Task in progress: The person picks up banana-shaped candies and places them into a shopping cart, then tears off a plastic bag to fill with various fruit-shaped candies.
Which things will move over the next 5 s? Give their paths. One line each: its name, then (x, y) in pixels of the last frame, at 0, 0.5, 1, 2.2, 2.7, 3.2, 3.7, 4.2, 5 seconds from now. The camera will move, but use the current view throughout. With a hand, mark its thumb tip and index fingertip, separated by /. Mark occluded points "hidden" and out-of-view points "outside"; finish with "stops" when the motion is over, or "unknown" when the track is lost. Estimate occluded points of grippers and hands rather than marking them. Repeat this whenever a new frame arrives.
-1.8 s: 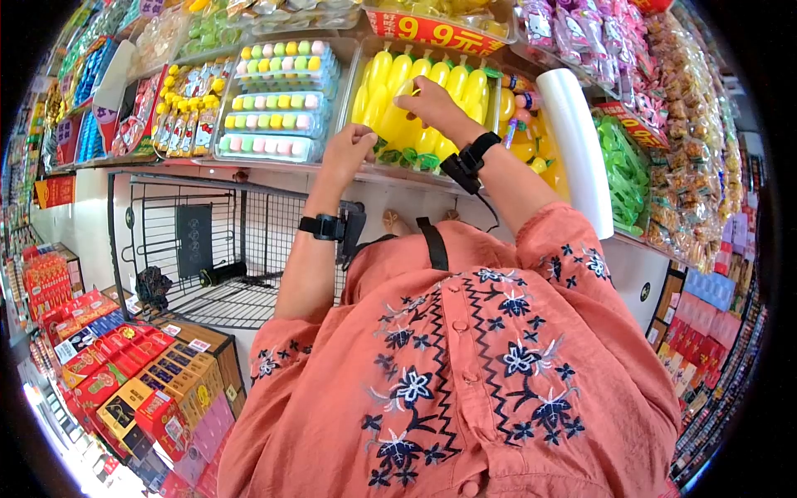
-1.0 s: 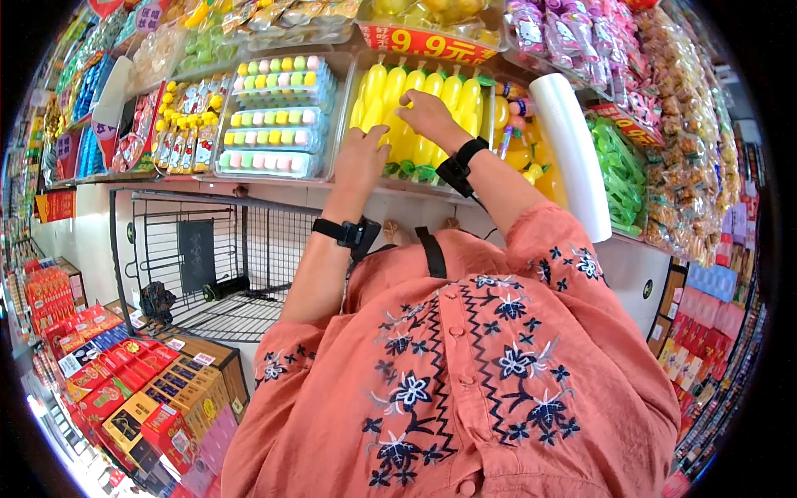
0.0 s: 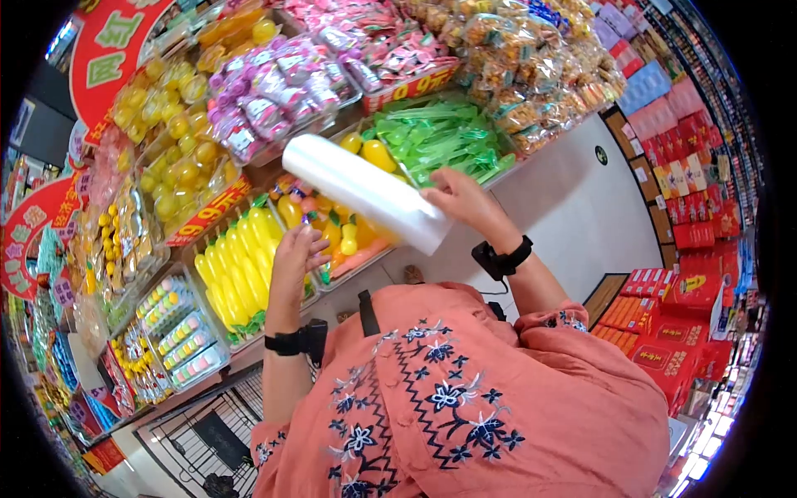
white roll of plastic bags: (366, 192) (357, 193) (356, 196) (456, 144) (473, 143) (478, 143) stops
left hand: (306, 228)/(311, 225) (370, 182)/(369, 196) (375, 184)/(373, 190) (485, 146)/(475, 153) (497, 140)/(487, 148) (489, 144)/(476, 153) (407, 191)/(400, 191) (323, 255)/(318, 252) (356, 243)/(336, 233)
right hand: (426, 193)/(433, 182) (434, 227)/(421, 199) (433, 238)/(426, 200) (514, 213)/(513, 167) (523, 200)/(512, 163) (533, 190)/(515, 158) (521, 182)/(526, 161) (424, 186)/(418, 177) (362, 228)/(357, 220)

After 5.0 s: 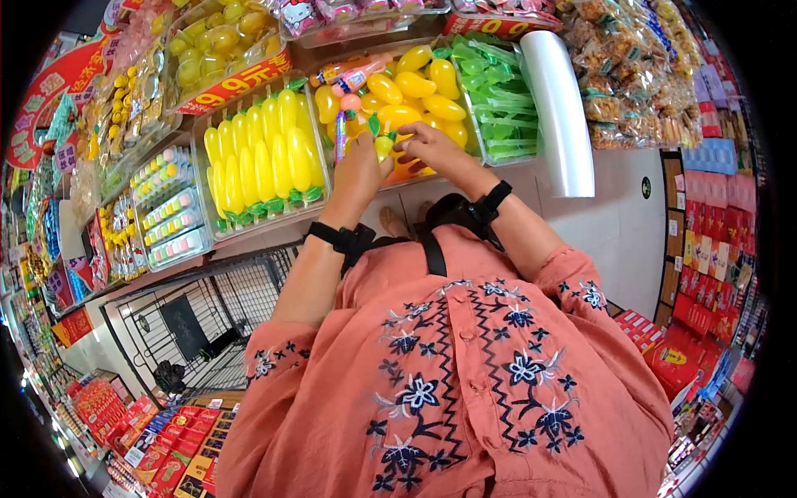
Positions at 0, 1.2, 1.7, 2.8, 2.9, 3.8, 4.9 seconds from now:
long pink jelly candy: (394, 178) (380, 178) (383, 166) (395, 150) (394, 152) (392, 161) (392, 162)
small yellow gourd-shaped candy: (382, 146) (366, 140) (346, 140) (294, 106) stops
left hand: (390, 159)/(372, 141) (373, 151)/(346, 147) (357, 151)/(340, 141) (303, 114)/(288, 107) (302, 113)/(284, 104) (307, 111)/(283, 107) (299, 111)/(280, 104)
right hand: (404, 145)/(400, 135) (399, 173)/(411, 161) (404, 147)/(412, 146) (424, 126)/(429, 126) (422, 128)/(427, 129) (421, 136)/(427, 131) (420, 137)/(428, 133)

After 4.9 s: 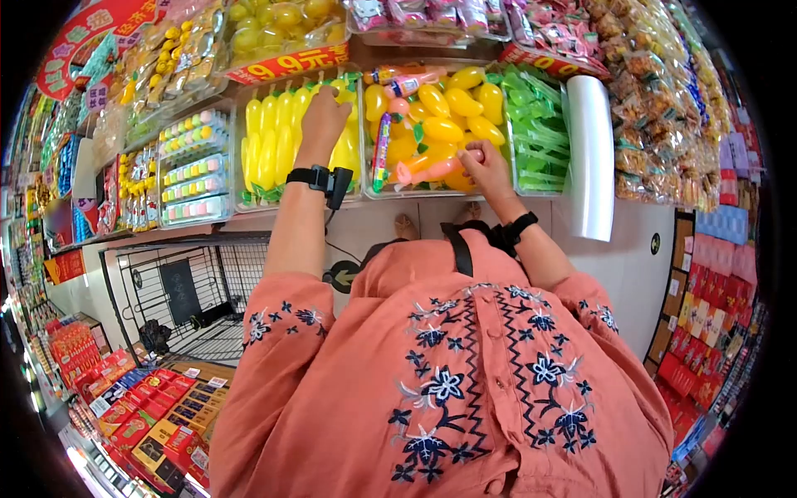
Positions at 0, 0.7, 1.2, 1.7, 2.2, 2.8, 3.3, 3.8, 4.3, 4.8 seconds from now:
long pink jelly candy: (431, 172) (440, 129) (425, 123) (439, 135) (433, 132) (434, 140) stops
purple and green candy tube: (381, 152) (381, 152) (381, 152) (385, 147) (388, 138) (360, 102) (366, 6) (333, 65) (283, 93) (363, 118)
left hand: (349, 103)/(331, 92) (379, 142)/(380, 141) (417, 135)/(419, 131) (391, 141)/(379, 135) (391, 135)/(376, 133) (346, 81)/(359, 83) outside (332, 44)/(343, 51) (282, 102)/(291, 100) (354, 141)/(361, 135)
right hand: (461, 154)/(467, 152) (474, 127)/(467, 142) (442, 138)/(435, 147) (459, 152)/(462, 151) (468, 143)/(469, 143) (464, 150)/(469, 150) (463, 152)/(470, 150) (460, 151)/(468, 148) (460, 152)/(469, 149) (463, 152)/(477, 143)

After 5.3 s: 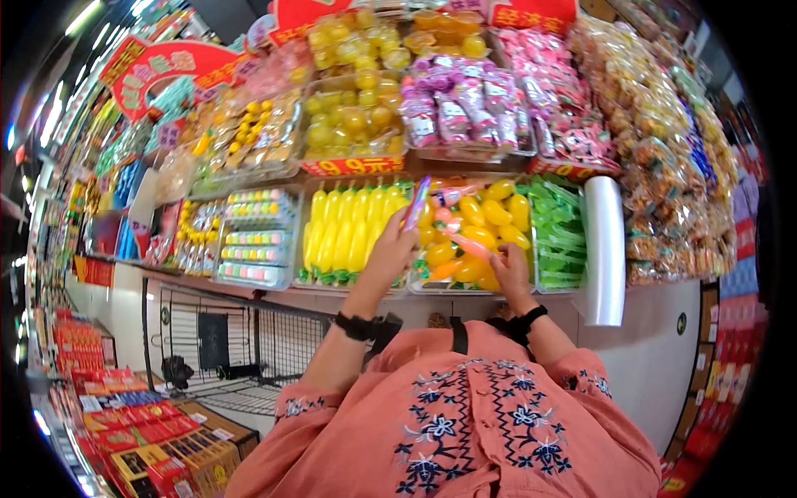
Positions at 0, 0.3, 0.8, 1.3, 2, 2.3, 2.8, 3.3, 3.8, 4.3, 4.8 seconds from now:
long pink jelly candy: (471, 247) (469, 245) (471, 246) (470, 245) (473, 246) (470, 244) (489, 233) (499, 239) (493, 250) stops
purple and green candy tube: (415, 209) (428, 170) (428, 161) (462, 80) (486, 96) stops
black wire shopping cart: (230, 342) (230, 342) (230, 342) (230, 342) (230, 342) (230, 342) (230, 342) (230, 342) (230, 342) (230, 342) (255, 346)
left hand: (414, 232)/(411, 211) (430, 191)/(422, 167) (431, 182)/(422, 164) (465, 89)/(453, 73) (484, 110)/(467, 82) (460, 161)/(447, 148) (438, 253)/(429, 239) (458, 259)/(448, 243) (434, 254)/(426, 235) (325, 335)/(308, 333) (342, 336)/(331, 337)
right hand: (491, 256)/(501, 250) (490, 257)/(501, 250) (492, 256)/(502, 250) (493, 257)/(503, 250) (495, 257)/(503, 252) (490, 258)/(498, 252) (507, 248)/(502, 256) (504, 256)/(503, 263) (495, 263)/(497, 263) stops

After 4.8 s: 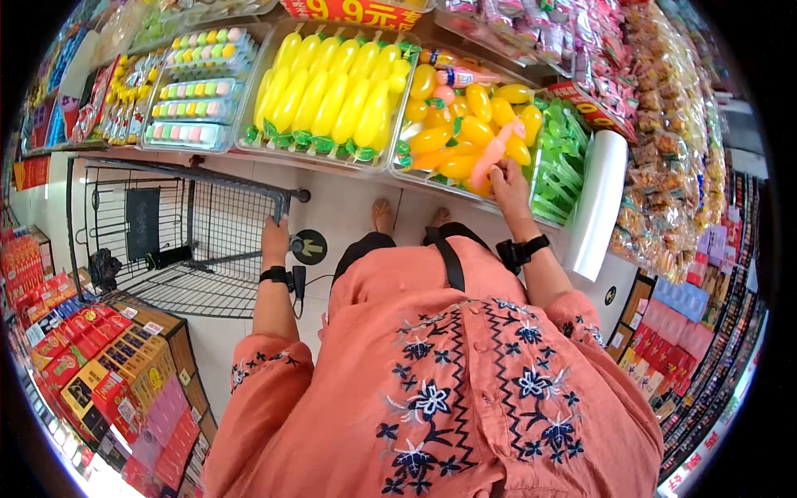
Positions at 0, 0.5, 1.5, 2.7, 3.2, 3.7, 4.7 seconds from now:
long pink jelly candy: (496, 151) (492, 151) (493, 148) (493, 146) (571, 158) (568, 164) (570, 172)
black wire shopping cart: (181, 234) (216, 238) (298, 245) (588, 247) stops
pink bottle-shaped candy: (461, 77) (461, 77) (461, 77) (461, 77) (470, 76) (470, 77) (577, 139)
orange bottle-shaped candy: (442, 60) (442, 60) (442, 60) hidden hidden hidden (560, 161)
left hand: (286, 215)/(272, 215) (332, 227)/(321, 215) (394, 226)/(379, 216) (479, 82)/(476, 64) (470, 84)/(466, 57) (468, 89)/(463, 55) (601, 156)/(586, 158)
right hand: (493, 168)/(493, 167) (497, 168)/(497, 159) (499, 169)/(503, 147) (499, 155)/(500, 155) (583, 158)/(577, 166) (580, 166)/(572, 169) (598, 165)/(597, 160)

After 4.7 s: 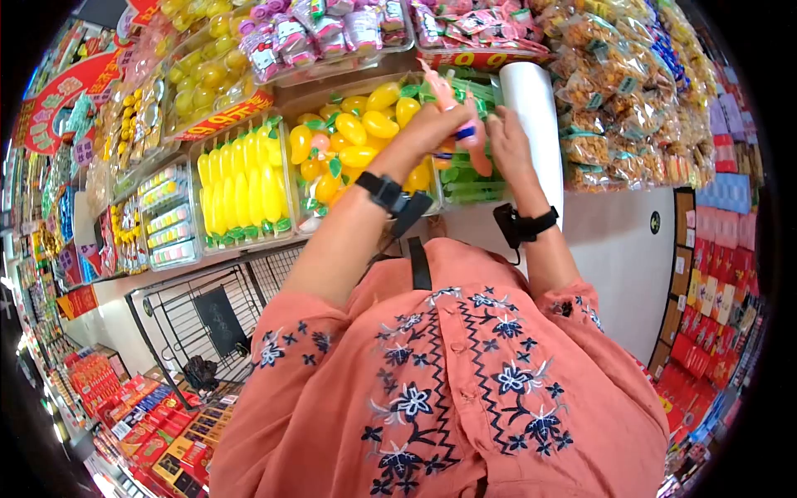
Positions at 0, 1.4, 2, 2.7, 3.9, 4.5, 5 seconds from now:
pink bottle-shaped candy: (451, 105) (489, 107) stops
orange bottle-shaped candy: (443, 141) (465, 131) stops
small round pink candy: (320, 142) (323, 144) (323, 154) (335, 164) (342, 172) stops
left hand: (471, 111)/(467, 121) (322, 149)/(320, 138) (327, 153)/(317, 154) (345, 162)/(334, 169) (353, 172)/(348, 170) (358, 176)/(361, 175) (359, 177)/(361, 176)
right hand: (492, 117)/(498, 109) (413, 155)/(415, 141) (396, 168)/(402, 153) (377, 176)/(395, 153) (384, 205)/(386, 177) (390, 205)/(392, 184) (385, 206)/(389, 186)

